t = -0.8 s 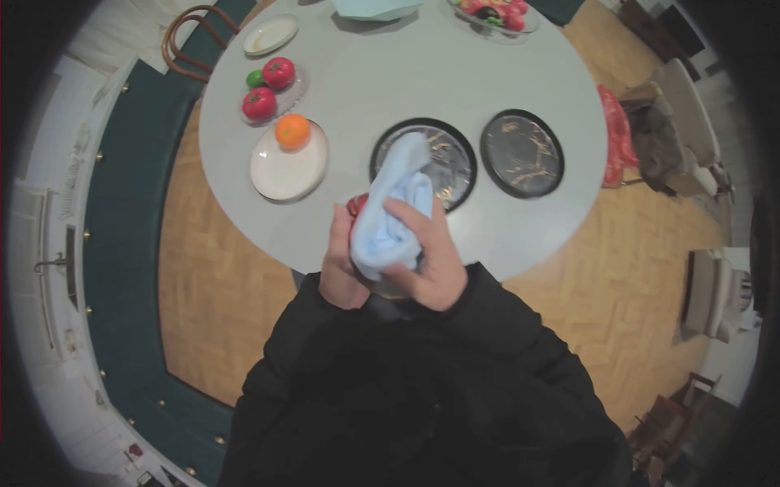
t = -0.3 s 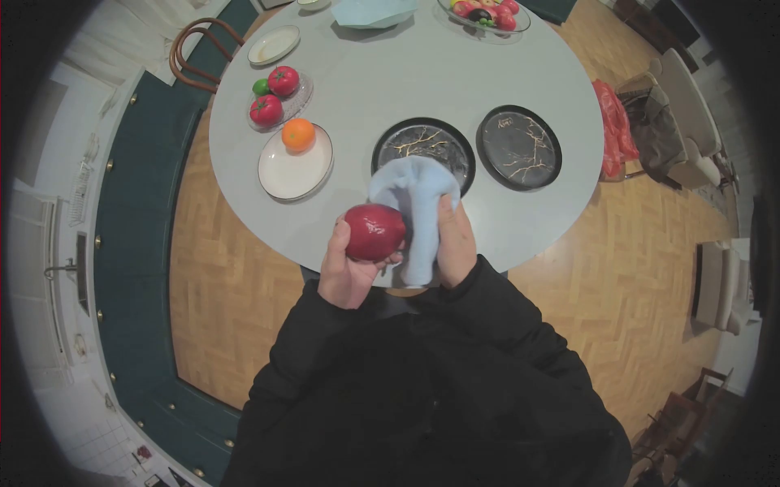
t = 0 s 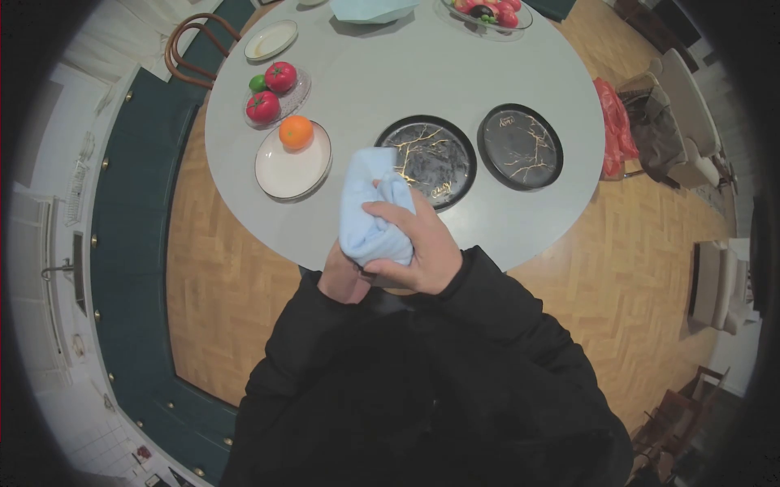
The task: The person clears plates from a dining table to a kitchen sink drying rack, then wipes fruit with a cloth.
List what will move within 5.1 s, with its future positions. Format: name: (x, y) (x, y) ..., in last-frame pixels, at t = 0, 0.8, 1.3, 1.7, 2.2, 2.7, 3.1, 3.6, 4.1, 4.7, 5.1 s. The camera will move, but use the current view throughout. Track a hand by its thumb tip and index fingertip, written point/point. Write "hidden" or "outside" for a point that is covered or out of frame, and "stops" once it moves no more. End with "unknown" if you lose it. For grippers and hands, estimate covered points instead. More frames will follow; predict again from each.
red apple: (375, 230) (372, 219) (375, 223) (376, 225) (362, 227) (361, 230) (370, 231) (345, 217) (358, 215) (372, 205) (379, 226)
light blue cloth: (374, 209) (407, 223) (379, 223) (403, 219) (404, 213) (401, 190) (397, 208) (384, 198) (393, 200) (410, 183) (403, 189)
left hand: (364, 210)/(385, 197) (391, 244)/(362, 183) (400, 271)/(367, 200) (391, 248)/(367, 185) (379, 251)/(352, 186) (322, 214)/(358, 199) (376, 240)/(360, 193) (381, 230)/(344, 187) (331, 194)/(355, 177) (361, 205)/(363, 171) (405, 249)/(363, 183)
right hand: (367, 272)/(365, 209) (412, 205)/(389, 191) (391, 237)/(371, 189) (427, 194)/(373, 192) (423, 201)/(399, 186) (404, 193)/(410, 175) (420, 198)/(365, 197) (394, 248)/(384, 193) (412, 202)/(389, 178) (429, 185)/(405, 164) (415, 215)/(392, 175)

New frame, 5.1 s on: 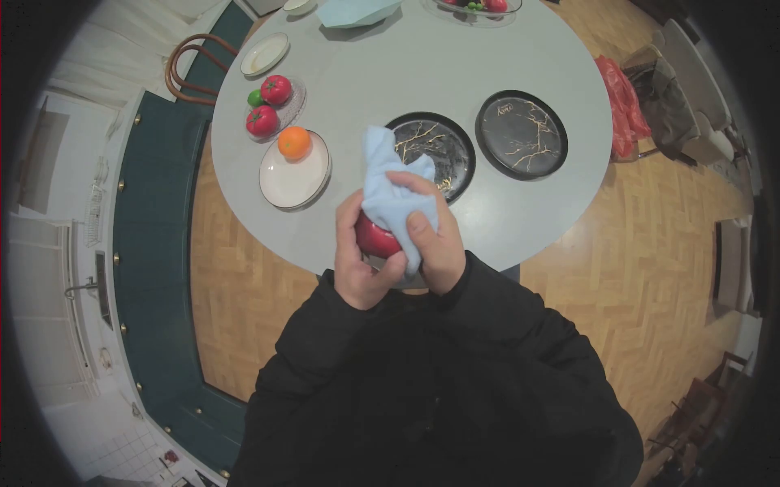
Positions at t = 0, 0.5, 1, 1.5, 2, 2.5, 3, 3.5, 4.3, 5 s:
red apple: (379, 231) (368, 216) (373, 220) (371, 206) (400, 202) (486, 98) (516, 100) (517, 113) stops
light blue cloth: (395, 195) (400, 194) (400, 193) (405, 179) (427, 174) (542, 185) (534, 176) (545, 192) (404, 256) (378, 226)
orange: (295, 142) (295, 142) (295, 142) (295, 142) (295, 142) (295, 142) (295, 142) (299, 152) (306, 165) hidden
left hand: (403, 253)/(360, 191) (356, 234)/(345, 179) (378, 244)/(363, 185) (385, 232)/(354, 171) (425, 239)/(393, 169) (481, 121)/(477, 73) (505, 123)/(532, 92) (346, 91)/(344, 61) (321, 174)/(300, 147) (342, 225)/(385, 216)
right hand: (405, 220)/(386, 180) (412, 194)/(391, 172) (425, 182)/(399, 167) (402, 195)/(408, 181) (441, 157)/(415, 163) (568, 167)/(528, 179) (550, 159)/(551, 151) (566, 175)/(566, 167) (450, 215)/(394, 226) (385, 257)/(375, 214)

